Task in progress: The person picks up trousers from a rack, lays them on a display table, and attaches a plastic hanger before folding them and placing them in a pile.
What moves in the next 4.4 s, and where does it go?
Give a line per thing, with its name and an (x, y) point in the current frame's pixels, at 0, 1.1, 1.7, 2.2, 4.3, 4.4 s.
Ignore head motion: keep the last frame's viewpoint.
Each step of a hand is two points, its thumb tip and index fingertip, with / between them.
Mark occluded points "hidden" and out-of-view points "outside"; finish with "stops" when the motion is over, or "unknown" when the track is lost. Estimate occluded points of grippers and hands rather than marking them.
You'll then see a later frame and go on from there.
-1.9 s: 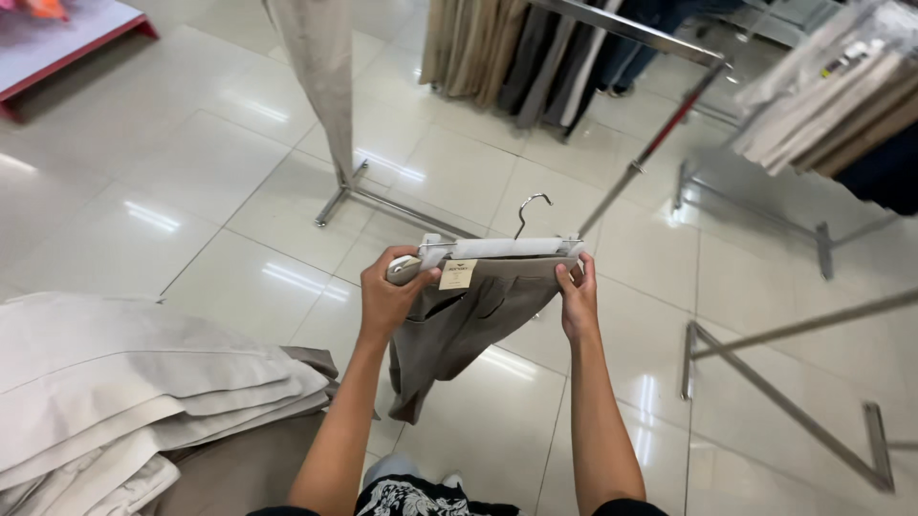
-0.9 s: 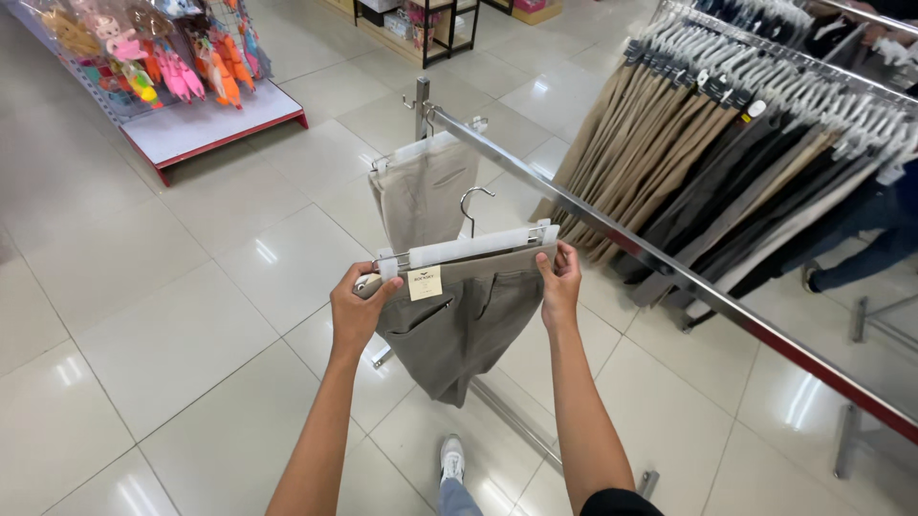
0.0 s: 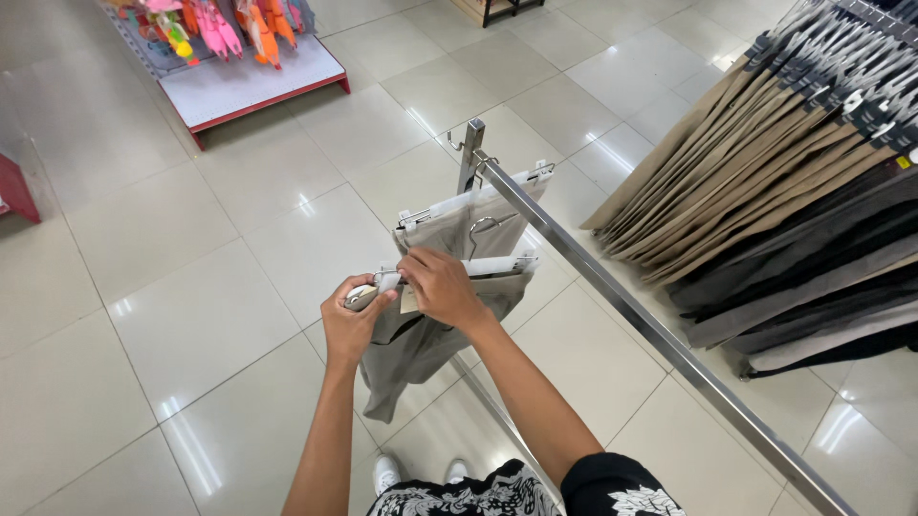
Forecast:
grey-brown trousers on clip hanger: (438, 330) (458, 279) (486, 262) (482, 266) (446, 267) (451, 273)
left hand: (400, 293)/(379, 285) (433, 249)/(415, 234) (444, 267)/(436, 246) (430, 328)/(450, 323) (419, 333)/(424, 333) (421, 336)/(427, 334)
right hand: (399, 266)/(407, 275) (433, 219)/(435, 228) (481, 318)/(489, 302) (491, 281)/(522, 275) (442, 350)/(439, 362) (478, 338)/(478, 330)

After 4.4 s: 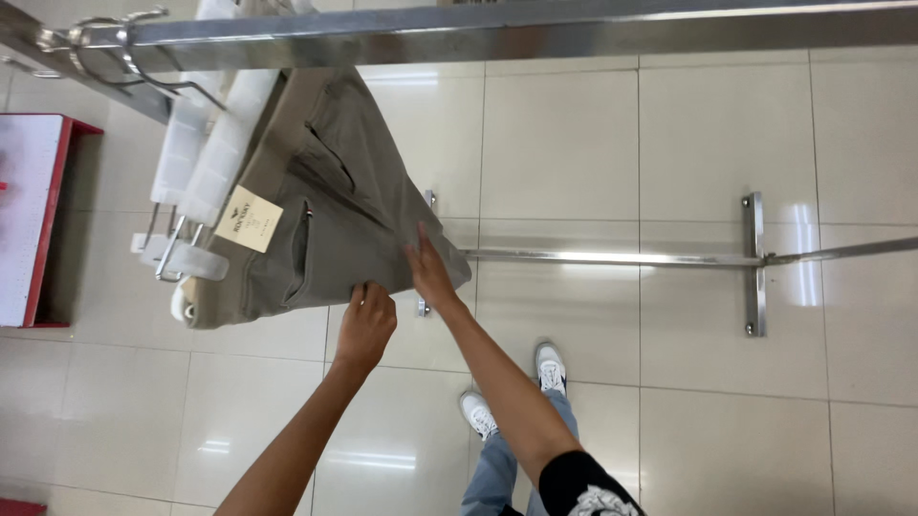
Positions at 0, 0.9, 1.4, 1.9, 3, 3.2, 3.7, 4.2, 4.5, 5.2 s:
grey-brown trousers on clip hanger: (337, 215) (315, 211) (315, 211) hidden hidden hidden hidden hidden hidden hidden
left hand: (372, 311)/(377, 304) (514, 445)/(509, 438) (559, 404)/(554, 410) (535, 417)/(524, 414) outside outside outside outside unknown
right hand: (432, 244)/(427, 234) outside outside outside outside outside outside outside unknown

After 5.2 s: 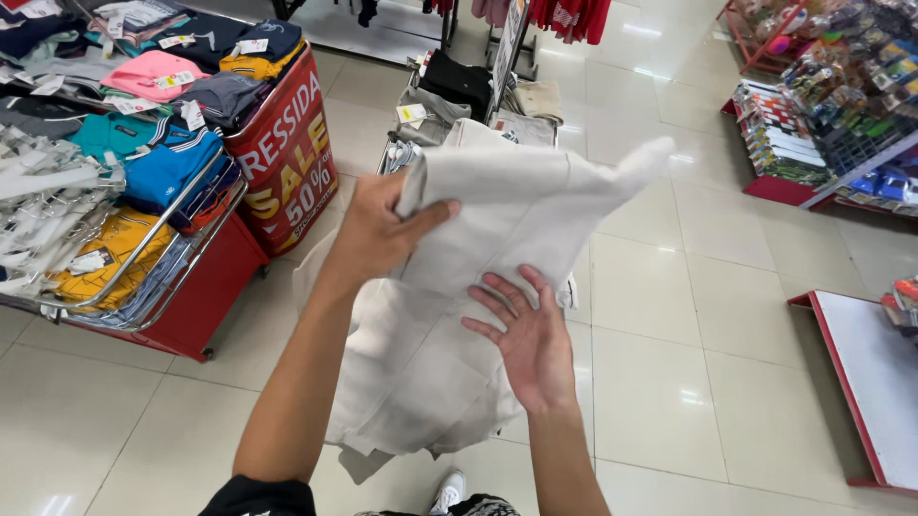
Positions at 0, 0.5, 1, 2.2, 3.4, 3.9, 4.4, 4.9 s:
cream trousers: (480, 251) (394, 399) (119, 390) (196, 230) (237, 173) (233, 155) (199, 136) (133, 91)
left hand: (449, 209)/(432, 212) outside outside (48, 206)/(56, 183) (159, 174)/(176, 190) (142, 140)/(184, 172) (133, 114)/(118, 136) (47, 65)/(15, 79)
right hand: (539, 283)/(516, 262) (330, 332)/(315, 326) (97, 376)/(94, 387) (202, 158)/(200, 160) (176, 77)/(158, 72) (175, 64)/(151, 64) (176, 46)/(148, 41) (134, 1)/outside

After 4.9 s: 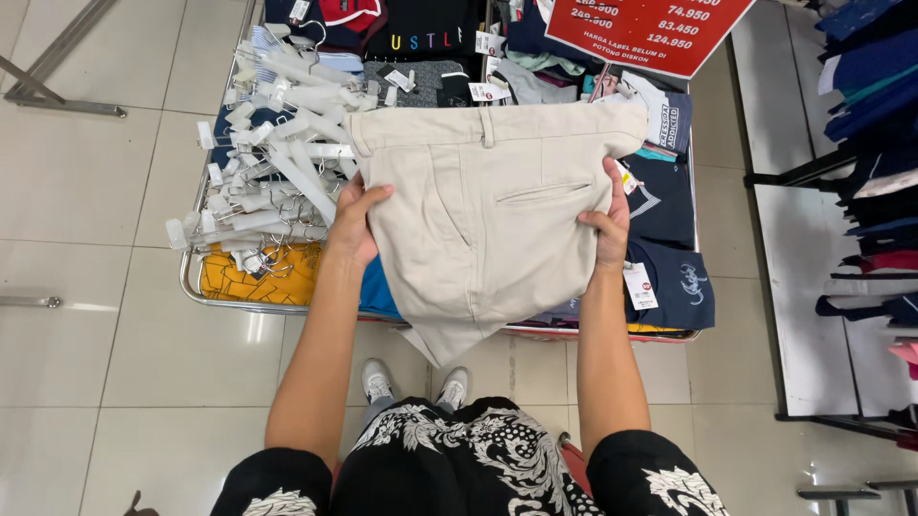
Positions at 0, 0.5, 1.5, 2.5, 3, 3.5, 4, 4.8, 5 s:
cream trousers: (485, 215) (474, 176) (470, 195) (469, 202) (475, 207) (472, 215) (464, 203) stops
left hand: (395, 192)/(371, 161) (393, 138)/(380, 111) (427, 124)/(412, 119) (425, 130)/(423, 141) (433, 126)/(425, 124) (439, 133)/(423, 134) (437, 144)/(413, 125) (297, 194)/(298, 193) (298, 190)/(297, 190)
right hand: (579, 218)/(606, 160) (601, 168)/(632, 143) (528, 156)/(540, 142) (529, 145)/(535, 147) (546, 153)/(549, 155) (545, 160)/(555, 161) (467, 169)/(465, 156) (308, 203)/(311, 185) (311, 204)/(308, 177)

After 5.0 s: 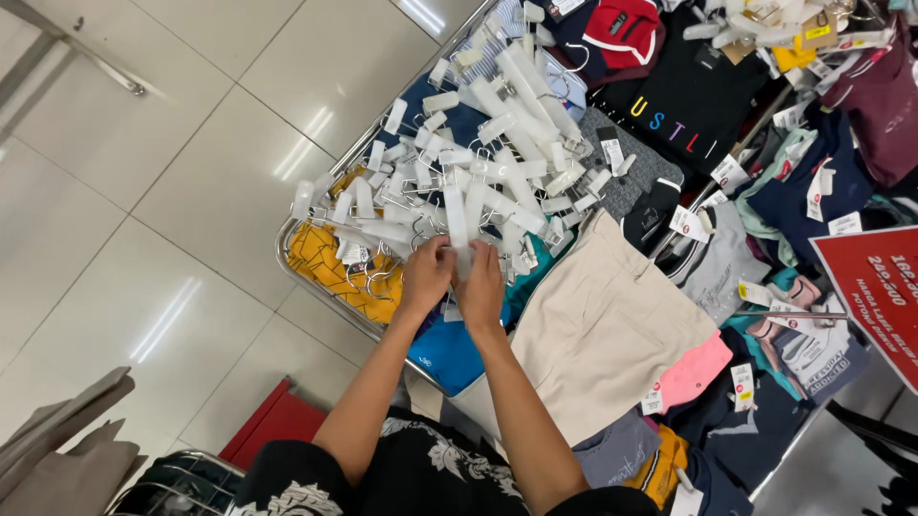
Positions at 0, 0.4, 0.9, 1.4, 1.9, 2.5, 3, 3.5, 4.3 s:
white plastic clip hanger: (458, 229) (467, 233) (517, 259) (617, 354) (644, 319) (630, 286) (657, 292) (687, 279) (705, 262)
white plastic clip hanger: (473, 212) (458, 218) (466, 241) (461, 235) stops
left hand: (455, 249)/(451, 240) (454, 246)/(458, 243) (440, 262)/(452, 268) (614, 312)/(617, 294) (648, 298)/(643, 288) (602, 253)/(604, 249) (618, 240)/(626, 239) (603, 241)/(587, 209) (629, 242)/(627, 229)
right hand: (457, 268)/(473, 242) (458, 266)/(474, 245) (501, 282)/(526, 269) (643, 387)/(622, 369) (676, 346)/(661, 334) (665, 308)/(659, 293) (629, 236)/(620, 241) (647, 226)/(638, 225) (675, 207)/(673, 218)

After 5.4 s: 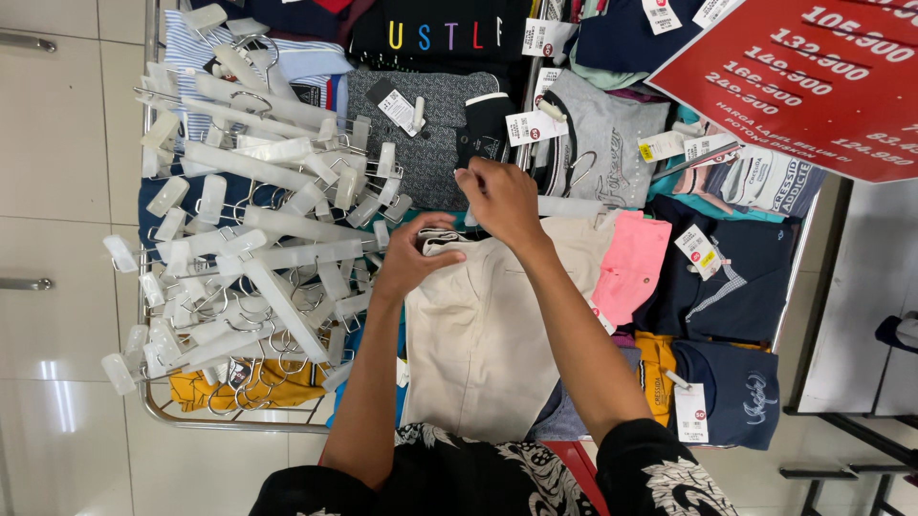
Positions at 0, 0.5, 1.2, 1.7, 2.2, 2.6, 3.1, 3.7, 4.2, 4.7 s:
left hand: (464, 252)/(451, 215) (468, 265)/(447, 233) (464, 260)/(449, 238) (456, 249)/(447, 232) (470, 241)/(463, 219) (458, 227)/(452, 215) (461, 239)/(445, 221) (460, 226)/(451, 212) (459, 227)/(452, 219) (465, 244)/(440, 219)
right hand: (460, 172)/(473, 194) (470, 181)/(475, 213) (456, 195)/(465, 227) (470, 185)/(467, 216) (466, 178)/(461, 204) (448, 230)/(449, 199) (452, 229)/(449, 198) (451, 230)/(444, 196) (451, 237)/(442, 199) (462, 223)/(459, 189)

